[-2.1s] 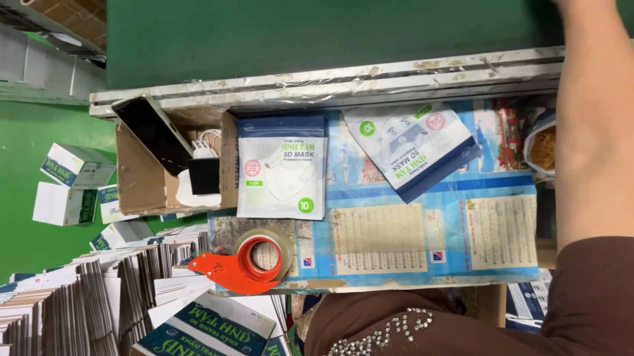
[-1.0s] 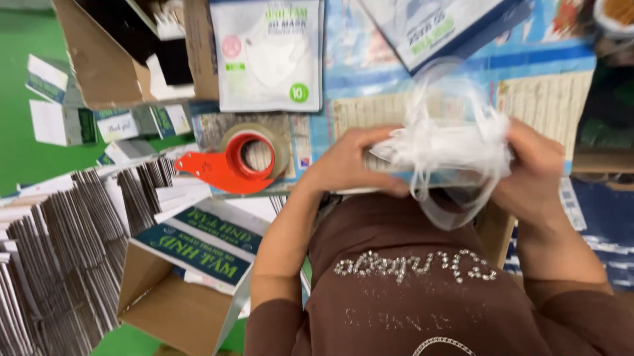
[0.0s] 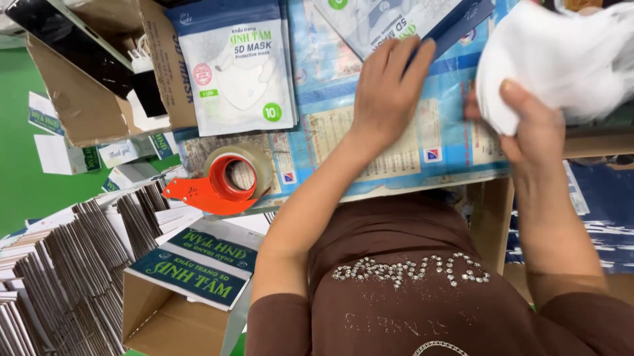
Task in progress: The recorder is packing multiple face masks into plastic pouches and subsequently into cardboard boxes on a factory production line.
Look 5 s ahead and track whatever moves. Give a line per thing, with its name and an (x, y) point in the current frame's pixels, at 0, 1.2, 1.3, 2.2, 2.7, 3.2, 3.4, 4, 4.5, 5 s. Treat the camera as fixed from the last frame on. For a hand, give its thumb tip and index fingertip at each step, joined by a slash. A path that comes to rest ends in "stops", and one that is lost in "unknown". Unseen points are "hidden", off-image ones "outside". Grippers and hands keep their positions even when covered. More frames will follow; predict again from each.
stack of white face masks: (550, 69) (526, 102) (478, 191) hidden hidden hidden hidden hidden hidden hidden
white and blue mask pouch: (406, 22) (452, 52) (438, 81) (456, 177) (451, 169) (424, 142) (240, 82) (222, 75) stops
left hand: (424, 76)/(439, 50) (466, 127)/(459, 117) (470, 145)/(457, 121) (462, 175)/(463, 154) (434, 145)/(413, 152) (382, 132)/(366, 102) (250, 77)/(188, 56) (394, 96)/(370, 48) (436, 110)/(425, 49) (378, 71)/(355, 41)
right hand: (493, 94)/(482, 79) (461, 133)/(461, 113) (459, 139)/(459, 119) (475, 166)/(470, 146) (463, 178)/(468, 175) (510, 135)/(500, 149) (453, 147)/(445, 138) (442, 133)/(443, 129) (438, 137)/(440, 134) outside

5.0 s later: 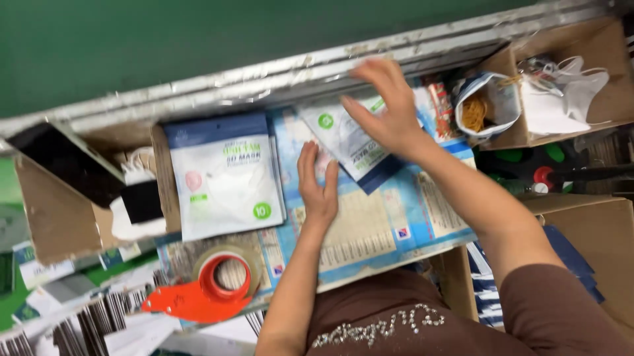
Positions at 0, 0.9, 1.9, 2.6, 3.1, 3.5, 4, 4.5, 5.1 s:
stack of white face masks: hidden outside outside (346, 167) (357, 195) (430, 195) (403, 221) (451, 152) (432, 143)
white and blue mask pouch: (357, 138) (357, 138) (357, 138) (357, 138) (357, 138) (357, 138) (357, 138) (353, 115) (361, 126)
left hand: (335, 165)/(315, 146) (330, 156)/(311, 138) (327, 164)/(307, 146) (340, 181)/(328, 157) (356, 224)/(350, 200) (341, 214)/(363, 208) (380, 232)/(385, 219) (375, 153)/(376, 147) (380, 149)/(379, 143)
right hand: (348, 103)/(356, 76) (342, 8)/outside outside (370, 191)/(364, 158) (376, 220)/(374, 182) (395, 218)/(388, 187) (393, 219)/(386, 180) (420, 163)/(409, 155) (402, 162)/(400, 143)

